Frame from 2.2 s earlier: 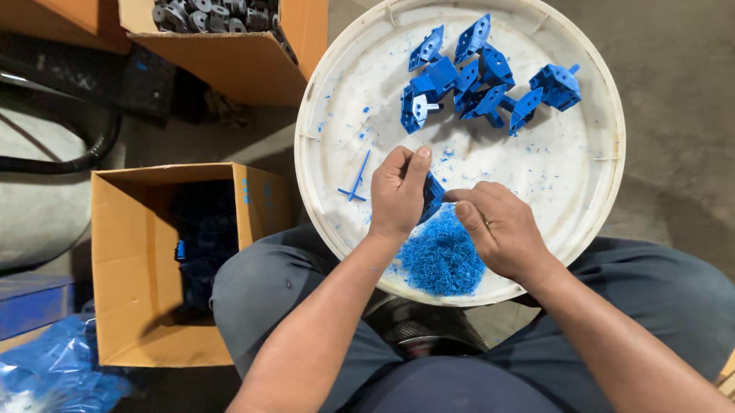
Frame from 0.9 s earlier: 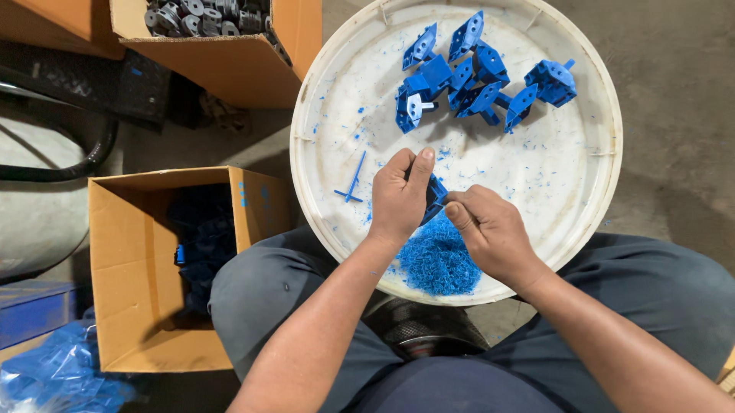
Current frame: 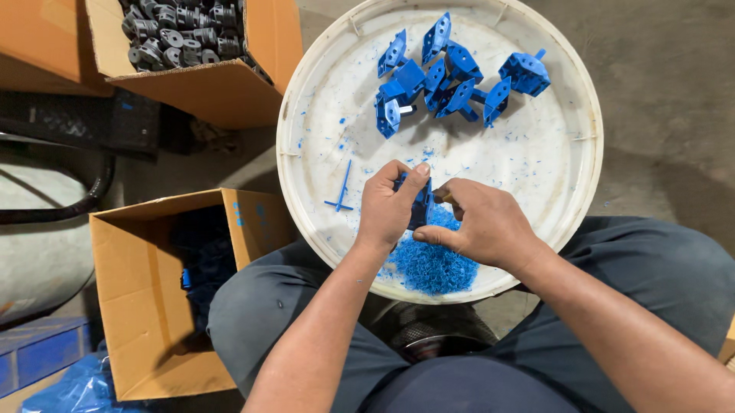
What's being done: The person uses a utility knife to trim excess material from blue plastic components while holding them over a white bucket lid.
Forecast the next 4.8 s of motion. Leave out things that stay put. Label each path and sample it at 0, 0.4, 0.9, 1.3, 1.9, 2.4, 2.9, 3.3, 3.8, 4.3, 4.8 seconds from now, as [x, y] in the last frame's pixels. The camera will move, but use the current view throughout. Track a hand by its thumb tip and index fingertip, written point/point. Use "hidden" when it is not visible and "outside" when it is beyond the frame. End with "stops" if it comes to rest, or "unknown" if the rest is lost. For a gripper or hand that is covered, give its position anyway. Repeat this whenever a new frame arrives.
yellow utility knife: [438, 194] [440, 199] [440, 206] [436, 223] [438, 221] [440, 214] [441, 210] [445, 201] [446, 200] [446, 199] [446, 214]
left hand: [424, 168]/[421, 189] [423, 168]/[420, 188] [423, 170]/[420, 189] [420, 166]/[417, 185] [418, 163]/[417, 184] [418, 164]/[417, 186] [407, 159]/[415, 174] [412, 163]/[413, 172] [412, 163]/[413, 171] [412, 163]/[413, 175] [420, 165]/[418, 176]
right hand: [419, 238]/[441, 198] [417, 248]/[446, 205] [414, 244]/[448, 216] [410, 239]/[441, 227] [412, 237]/[447, 227] [413, 239]/[446, 222] [415, 229]/[449, 218] [416, 225]/[445, 203] [418, 221]/[446, 199] [419, 223]/[447, 199] [419, 228]/[447, 228]

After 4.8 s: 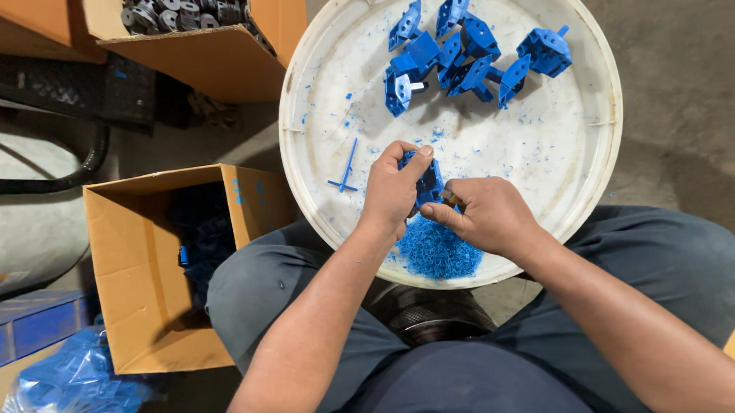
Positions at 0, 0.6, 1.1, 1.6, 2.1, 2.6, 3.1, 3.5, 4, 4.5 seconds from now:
yellow utility knife: [452, 198] [456, 188] [453, 201] [451, 206] [452, 189] [452, 186] [451, 197] [454, 169] [448, 191] [456, 183]
left hand: [428, 147]/[425, 158] [408, 135]/[415, 157] [405, 135]/[412, 146] [406, 136]/[413, 159] [419, 149]/[423, 154] [404, 150]/[414, 157] [410, 151]/[417, 157] [422, 149]/[427, 165] [423, 145]/[428, 161] [418, 165]/[416, 161]
right hand: [424, 212]/[452, 214] [426, 215]/[457, 192] [424, 218]/[458, 209] [422, 217]/[457, 221] [425, 203]/[446, 198] [422, 199]/[451, 201] [426, 201]/[446, 212] [461, 163]/[464, 170] [449, 194]/[459, 195] [438, 200]/[443, 168]

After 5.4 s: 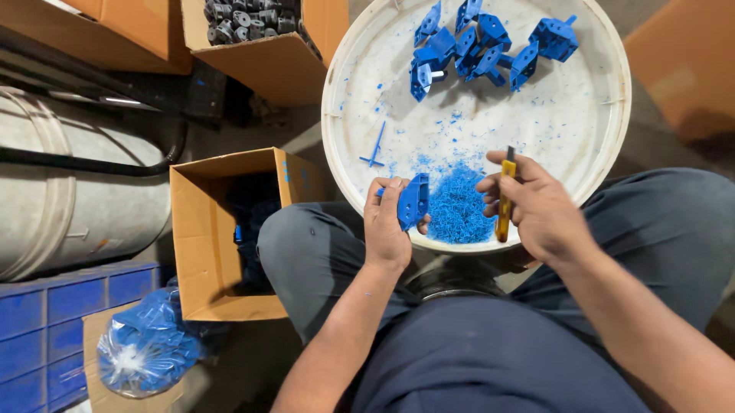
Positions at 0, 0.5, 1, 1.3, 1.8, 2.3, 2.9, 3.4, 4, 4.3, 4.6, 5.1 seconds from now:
blue plastic housing: [412, 201] [408, 198] [425, 206] [425, 212] [415, 210] [416, 210] [414, 209] [421, 198] stops
yellow utility knife: [505, 195] [462, 221] [445, 221] [437, 227] [450, 231] [432, 221] [449, 225] [449, 211] [441, 224] [438, 225] [435, 220] [444, 216]
left hand: [393, 182]/[398, 189] [392, 177]/[395, 185] [418, 185]/[412, 197] [416, 191]/[412, 200] [407, 192]/[403, 199] [406, 191]/[402, 200] [404, 189]/[399, 194] [414, 183]/[407, 171] [416, 189]/[410, 195] [414, 188]/[409, 196] [410, 186]/[406, 196] [408, 185]/[404, 198]
right hand: [498, 180]/[482, 160] [459, 213]/[444, 195] [449, 227]/[444, 218] [442, 231]/[436, 225] [452, 242]/[441, 226] [443, 235]/[431, 218] [452, 234]/[463, 236] [450, 222]/[442, 215] [444, 232]/[447, 231] [441, 234]/[441, 229] [442, 232]/[438, 222] [450, 226]/[456, 225]

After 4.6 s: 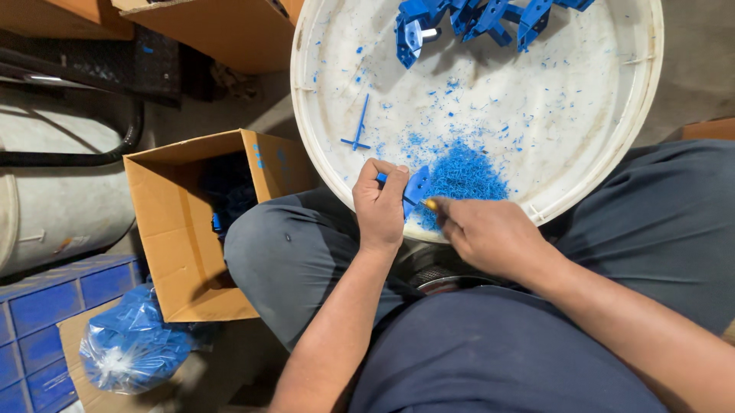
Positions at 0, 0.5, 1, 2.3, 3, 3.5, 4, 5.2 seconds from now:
blue plastic housing: [415, 189] [413, 186] [425, 200] [432, 198] [431, 197] [424, 193] stops
yellow utility knife: [432, 205] [441, 199] [469, 205] [456, 209] [454, 209] [450, 202] stops
left hand: [402, 168]/[398, 180] [399, 166]/[395, 182] [401, 167]/[420, 169] [448, 231]/[452, 186] [456, 224]/[448, 184] stops
right hand: [439, 219]/[435, 206] [448, 211]/[454, 209] [446, 192]/[447, 207] [467, 218]/[466, 204] [465, 216]/[463, 199] [462, 211]/[457, 197] stops

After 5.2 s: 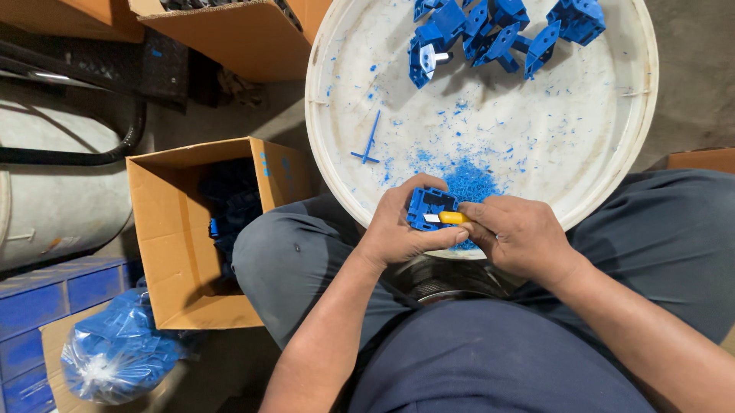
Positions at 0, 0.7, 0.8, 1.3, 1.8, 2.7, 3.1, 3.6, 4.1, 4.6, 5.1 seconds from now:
yellow utility knife: [454, 218] [454, 209] [454, 209] [464, 203] [463, 210] [458, 209] [466, 204] [460, 209] stops
left hand: [461, 237]/[449, 197] [471, 225]/[442, 193] [472, 225]/[439, 193] [465, 222]/[441, 185] [465, 230]/[450, 189] [466, 226]/[448, 190] [454, 217]/[437, 181] [452, 219]/[441, 185] [454, 222]/[444, 188] [454, 221]/[442, 187] [464, 218]/[443, 188]
right hand: [463, 227]/[462, 210] [464, 226]/[460, 203] [464, 226]/[460, 203] [471, 211]/[470, 201] [469, 216]/[468, 204] [467, 220]/[459, 200] [471, 210]/[468, 203] [465, 215]/[461, 203] stops

